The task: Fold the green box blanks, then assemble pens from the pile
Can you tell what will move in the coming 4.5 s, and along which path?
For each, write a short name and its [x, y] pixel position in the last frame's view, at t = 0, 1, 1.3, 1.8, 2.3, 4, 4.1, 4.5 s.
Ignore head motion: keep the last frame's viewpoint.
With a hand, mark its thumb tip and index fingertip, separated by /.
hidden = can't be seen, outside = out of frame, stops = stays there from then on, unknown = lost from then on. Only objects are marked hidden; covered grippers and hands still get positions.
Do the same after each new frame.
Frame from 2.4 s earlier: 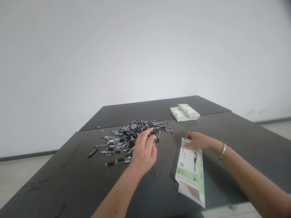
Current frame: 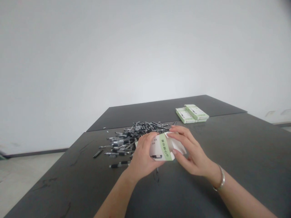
green and white pen box: [157, 147] [155, 146] [154, 146] [152, 147] [152, 145] hidden [185, 111] [185, 111]
left hand: [164, 158]/[158, 135] [163, 152]/[159, 134] [162, 151]/[159, 135] [160, 151]/[160, 136] [160, 151]/[159, 135] [149, 142]/[151, 132] [149, 142]/[151, 133] [146, 141]/[146, 132]
right hand: [176, 152]/[168, 137] [177, 143]/[170, 129] [174, 145]/[171, 127] [170, 147]/[168, 129] [172, 142]/[167, 130] unknown

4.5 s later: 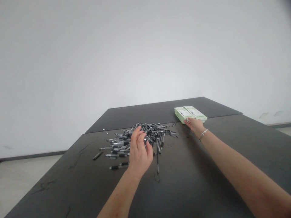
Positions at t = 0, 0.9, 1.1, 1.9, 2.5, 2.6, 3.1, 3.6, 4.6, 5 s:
clear pen barrel with black grip: hidden hidden hidden hidden [147, 141] [148, 140] [136, 138] [134, 149] [138, 156] [137, 161]
left hand: [147, 143]/[148, 133] [142, 139]/[143, 128] [144, 138]/[147, 128] [148, 143]/[149, 137] [149, 139]/[149, 140] [144, 136]/[144, 137] [130, 128]/[132, 130] [132, 134]/[133, 134] [141, 143]/[145, 137] [143, 147]/[147, 140]
right hand: [190, 114]/[189, 115] [167, 144]/[161, 145] [166, 146]/[161, 146] [164, 141]/[163, 140] [157, 148]/[154, 147] [158, 148]/[154, 148] [155, 145]/[150, 146] [147, 145]/[145, 146] [154, 132]/[153, 134] [156, 137]/[154, 135]

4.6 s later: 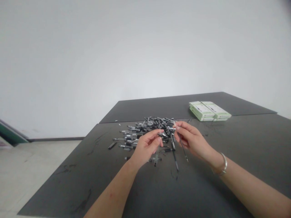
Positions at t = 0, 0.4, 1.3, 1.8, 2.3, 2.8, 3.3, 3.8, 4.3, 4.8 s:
clear pen barrel with black grip: [158, 151] [157, 156] [156, 160] [156, 156] [157, 151] [156, 147] [151, 142] stops
thin ink refill: [182, 145] [190, 146] [181, 131] [182, 129] [179, 129] [167, 136] hidden hidden hidden hidden
left hand: [161, 138]/[164, 131] [164, 142]/[166, 135] [167, 148]/[170, 140] [167, 148]/[171, 142] [166, 144]/[169, 143] [164, 142]/[166, 139] [159, 137]/[159, 134] stops
right hand: [175, 128]/[173, 129] [179, 133]/[176, 131] [178, 130]/[174, 135] [176, 133]/[172, 138] [173, 134]/[166, 135] [175, 131]/[169, 134] [193, 130]/[189, 130] [190, 130]/[188, 131] [185, 130]/[184, 131] [188, 130]/[186, 131]

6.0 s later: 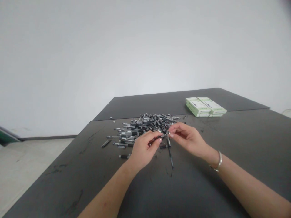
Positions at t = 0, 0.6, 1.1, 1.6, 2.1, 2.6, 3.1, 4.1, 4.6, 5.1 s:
clear pen barrel with black grip: [152, 142] [152, 143] [152, 143] [153, 144] [153, 145] [153, 144] [153, 144] [153, 142] [157, 135] [161, 137]
small silver pen tip: [169, 133] [169, 134] [168, 135] [166, 138] [166, 139] [166, 138] [165, 139] [165, 139] [172, 132] [172, 129]
left hand: [160, 140]/[163, 136] [160, 140]/[164, 137] [161, 141]/[164, 137] [162, 141]/[165, 138] [162, 142]/[165, 139] [162, 143]/[165, 140] [161, 142]/[164, 139] [162, 143]/[163, 136] [152, 136]/[154, 134] [161, 143]/[162, 134]
right hand: [171, 136]/[169, 133] [170, 136]/[168, 134] [171, 137]/[167, 136] [168, 139]/[165, 138] [168, 140]/[167, 142] [167, 138]/[169, 144] [168, 140]/[167, 142] [166, 139]/[170, 146] [171, 132]/[177, 140] [173, 126]/[170, 128]

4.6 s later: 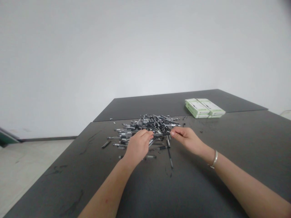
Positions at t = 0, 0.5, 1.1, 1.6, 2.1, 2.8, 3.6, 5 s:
clear pen barrel with black grip: [157, 136] [161, 138] [158, 128] [153, 127] [153, 127] [154, 129] [153, 130] [155, 131]
small silver pen tip: [172, 133] [172, 130] [173, 125] [167, 124] [167, 125] [168, 128] [167, 129] hidden
left hand: [152, 137]/[154, 135] [161, 144]/[162, 135] [149, 132]/[152, 129] [143, 128]/[146, 127] [142, 128]/[146, 127] [137, 126]/[142, 128] [137, 127]/[141, 128] [141, 128]/[144, 130]
right hand: [171, 133]/[177, 140] [173, 127]/[170, 129] [180, 120]/[176, 124] [171, 136]/[167, 134] [173, 139]/[170, 137] [177, 130]/[172, 129] [174, 132]/[172, 130] [170, 134]/[167, 135]

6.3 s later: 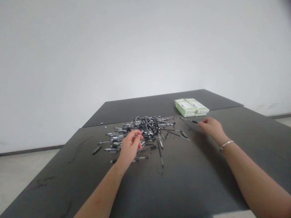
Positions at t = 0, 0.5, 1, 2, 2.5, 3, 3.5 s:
clear pen cap: [201, 124] [195, 129] hidden hidden [195, 130] stops
thin ink refill: [180, 136] [180, 136] [180, 136] hidden hidden [176, 135] [165, 133]
right hand: [199, 124]/[200, 126] [196, 129]/[197, 131] [193, 127]/[190, 127] [177, 131]/[176, 131] [175, 132]/[174, 133] [179, 135]/[177, 133] [166, 137]/[166, 140]

